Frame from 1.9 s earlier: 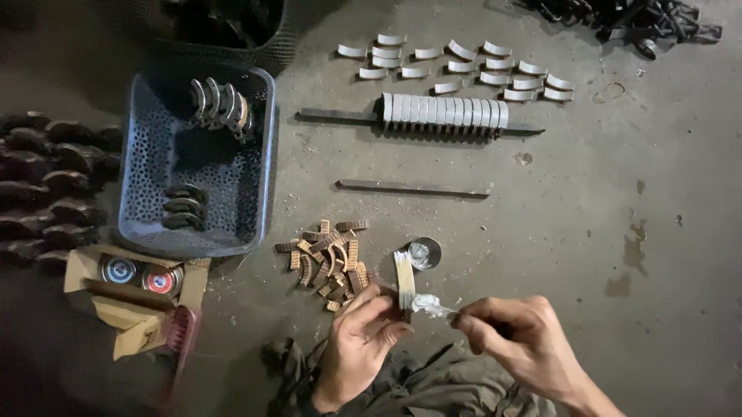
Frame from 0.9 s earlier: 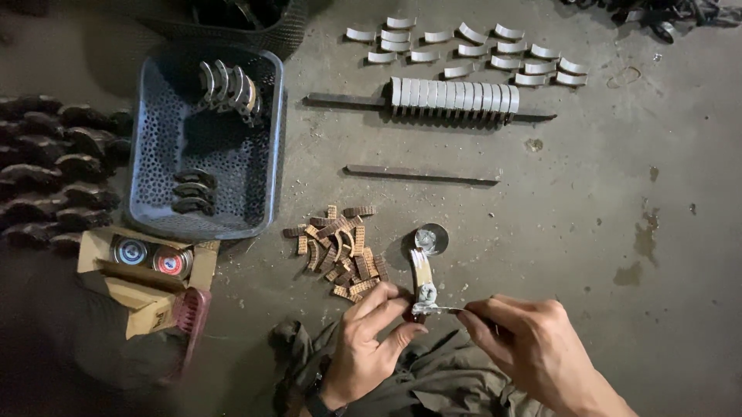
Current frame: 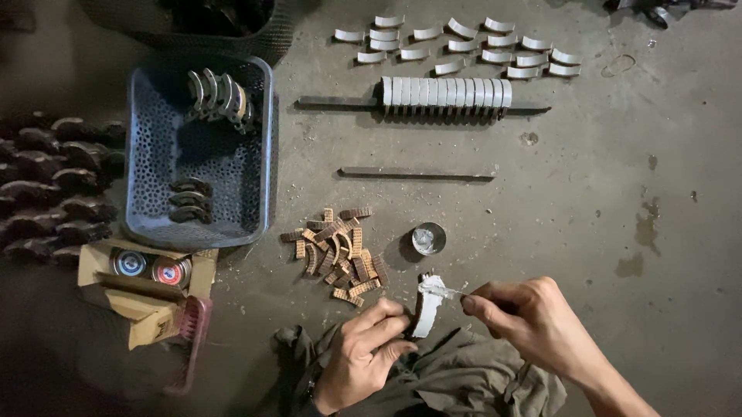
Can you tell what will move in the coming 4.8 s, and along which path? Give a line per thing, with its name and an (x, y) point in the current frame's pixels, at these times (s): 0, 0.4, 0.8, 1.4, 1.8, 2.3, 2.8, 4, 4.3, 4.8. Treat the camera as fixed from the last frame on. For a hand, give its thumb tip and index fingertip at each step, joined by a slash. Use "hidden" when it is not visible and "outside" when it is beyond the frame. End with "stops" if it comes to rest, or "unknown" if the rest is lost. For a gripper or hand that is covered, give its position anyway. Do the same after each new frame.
metal spatula: (454, 295) (476, 283) (464, 231) (462, 220) (461, 213) (446, 224) (458, 225) (445, 301) (444, 299) (453, 282)
curved metal brake shoe: (428, 306) (425, 312) (411, 272) (373, 97) (370, 86) stops
curved metal brake shoe: (189, 214) (189, 214) (189, 214) (189, 214) (189, 214) (183, 213) (291, 223) (408, 266) (411, 268) (425, 279)
left hand: (416, 346)/(405, 324) (418, 349)/(415, 333) (408, 315)/(412, 305) (381, 116)/(377, 106) (352, 176)/(349, 172) (210, 209)/(200, 206) (284, 249)/(301, 243) (418, 311)/(405, 295) (420, 314)/(402, 298) (419, 322)/(410, 304)
right hand: (468, 302)/(469, 307) (495, 292)/(495, 309) (476, 251)/(475, 233) (468, 234)/(465, 226) (468, 227)/(465, 221) (453, 238)/(457, 228) (469, 236)/(476, 221) (464, 311)/(468, 305) (460, 307)/(463, 299) (468, 291)/(468, 287)

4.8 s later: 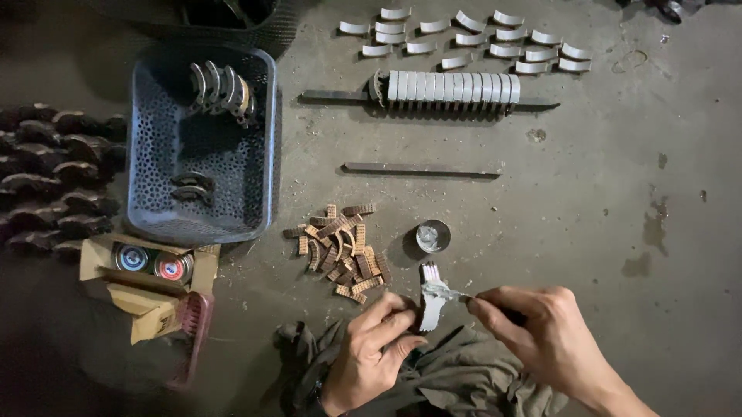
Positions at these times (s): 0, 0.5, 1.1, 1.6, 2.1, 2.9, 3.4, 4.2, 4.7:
metal spatula: (459, 295) (470, 290) (468, 233) (432, 157) (374, 104) (447, 193) (441, 220) (459, 254) (434, 274)
curved metal brake shoe: (432, 298) (442, 308) (407, 263) (346, 95) (357, 84) (363, 77) stops
curved metal brake shoe: (191, 193) (191, 193) (191, 193) (191, 193) (191, 193) (191, 193) (195, 193) (391, 246) (403, 260)
left hand: (425, 338)/(416, 318) (426, 351)/(418, 331) (407, 300)/(411, 296) (354, 122)/(349, 117) (364, 117)/(358, 110) (370, 140)/(368, 130) (224, 190)/(207, 187) (395, 284)/(399, 277) (413, 307)/(407, 289)
right hand: (475, 305)/(475, 300) (482, 295)/(486, 314) (478, 256)/(478, 240) (436, 174)/(433, 169) (375, 114)/(387, 115) (454, 208)/(457, 196) (453, 234)/(456, 219) (479, 264)/(473, 253) (451, 283)/(448, 287)

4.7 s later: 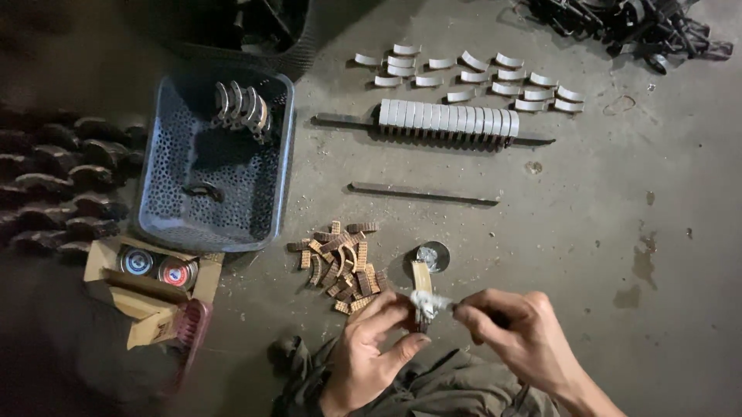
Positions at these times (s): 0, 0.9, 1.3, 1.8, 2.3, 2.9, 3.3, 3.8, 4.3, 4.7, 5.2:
metal spatula: (446, 306) (456, 317) (467, 310) (486, 289) (470, 275) (452, 283) (472, 292) (468, 291) (445, 287) (454, 278) (465, 312)
curved metal brake shoe: (422, 292) (429, 300) (442, 314) (442, 322) (420, 299) (321, 180) (368, 142) (372, 121) stops
curved metal brake shoe: (203, 190) (203, 190) (203, 190) (203, 190) (203, 190) (203, 190) (203, 190) (203, 190) (184, 213) (204, 195) (409, 300)
left hand: (428, 338)/(423, 320) (427, 346)/(418, 323) (431, 354)/(423, 331) (434, 362)/(431, 342) (407, 336)/(414, 328) (374, 210)/(370, 201) (369, 163)/(367, 156) (368, 172)/(363, 161) (213, 212)/(198, 214) (208, 206)/(216, 202) (416, 340)/(407, 328)
right hand: (463, 316)/(460, 319) (476, 331)/(477, 321) (481, 317)/(479, 317) (493, 308)/(486, 323) (479, 293)/(477, 277) (453, 295)/(454, 285) (481, 308)/(479, 302) (474, 304)/(471, 299) (449, 300)/(457, 292) (461, 291)/(468, 276) (485, 324)/(478, 320)

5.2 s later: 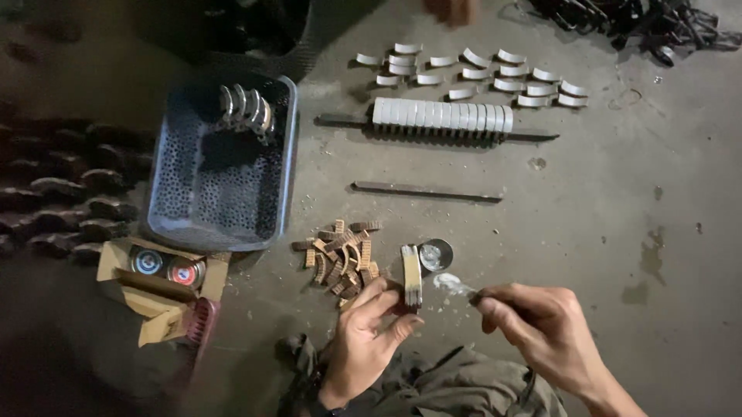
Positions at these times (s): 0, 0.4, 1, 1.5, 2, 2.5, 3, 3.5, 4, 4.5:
metal spatula: (467, 292) (445, 308) (450, 320) (457, 312) (471, 307) (449, 325) (476, 260) (475, 267) (458, 268) (453, 280)
curved metal brake shoe: (412, 276) (424, 290) (424, 289) (435, 297) (448, 314) (433, 296) (379, 186) (378, 108) (365, 119) (365, 119)
left hand: (419, 316)/(411, 305) (432, 335)/(425, 314) (432, 336)/(419, 315) (428, 343)/(420, 321) (427, 359)/(419, 337) (424, 344)/(428, 330) (371, 215)/(375, 212) (373, 136)/(368, 124) (339, 248)/(334, 237) (315, 278)/(311, 264)
right hand: (486, 302)/(479, 299) (461, 316)/(460, 320) (470, 333)/(470, 324) (474, 322)/(474, 314) (480, 312)/(480, 325) (467, 330)/(463, 310) (488, 277)/(484, 270) (484, 279)/(481, 274) (471, 282)/(468, 273) (464, 296)/(467, 282)

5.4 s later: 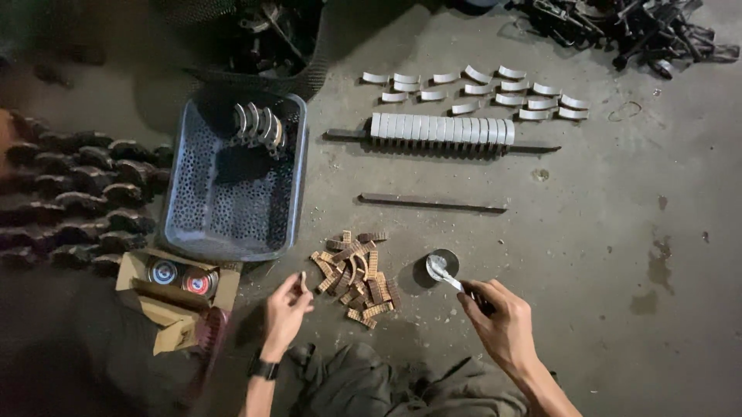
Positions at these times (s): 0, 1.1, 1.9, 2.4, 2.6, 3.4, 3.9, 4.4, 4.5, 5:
metal spatula: (454, 283) (430, 300) (429, 297) (479, 269) (412, 285) (421, 307) (433, 300) (503, 262) (527, 254) (666, 261)
curved tan brake lining: (304, 281) (396, 294) (405, 296) (410, 307) (415, 325) (407, 289) (410, 295) (423, 277) (454, 256) (573, 197)
left hand: (308, 296)/(299, 275) (396, 320)/(381, 312) (408, 324)/(388, 316) (393, 312)/(396, 294) (405, 305)/(419, 289) (403, 317)/(388, 309) (404, 323)/(385, 317) (399, 299)/(395, 291) (428, 271)/(425, 256) (554, 204)/(554, 195)
right hand: (464, 297)/(465, 283) (444, 309)/(435, 320) (441, 310)/(444, 307) (484, 288)/(478, 282) (431, 304)/(424, 289) (432, 316)/(430, 333) (447, 314)/(448, 308) (513, 280)/(504, 277) (535, 273)/(523, 269) (660, 275)/(645, 274)

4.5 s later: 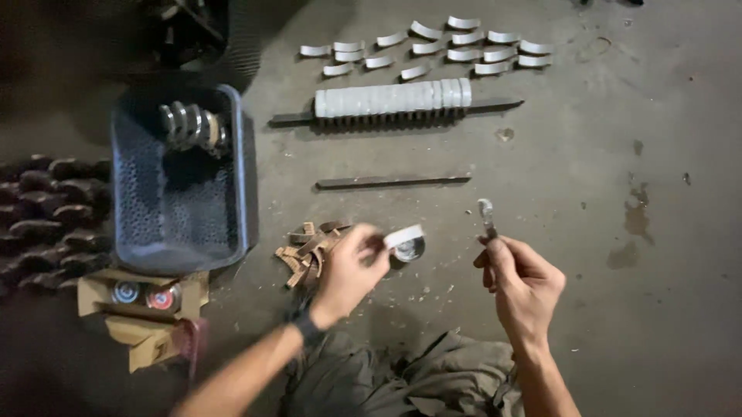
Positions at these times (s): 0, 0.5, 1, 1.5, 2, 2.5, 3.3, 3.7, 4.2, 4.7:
metal spatula: (488, 222) (643, 213) (483, 225) (417, 264) (401, 275) (374, 291) (392, 272) (394, 263) (384, 249) (382, 285)
curved tan brake lining: (403, 236) (547, 150) (532, 159) stops
curved tan brake lining: hidden hidden hidden hidden (312, 277) (354, 278) (357, 282) (362, 309) (375, 290) (358, 277)
left hand: (388, 251)/(383, 235) (531, 158)/(531, 148) (312, 225)/(311, 215) (302, 256)/(308, 232) (307, 281)/(303, 269) (353, 308)/(332, 301) (357, 307)/(337, 303) (347, 296)/(363, 275) (370, 311)/(357, 291) (355, 303)/(339, 296)
right hand: (498, 242)/(486, 239) (636, 229)/(620, 230) (493, 238)/(495, 232) (427, 277)/(431, 263) (410, 287)/(415, 274) (389, 300)/(392, 321) (404, 284)/(405, 280) (413, 276)/(408, 267) (394, 275)/(391, 262) (394, 293)/(391, 304)

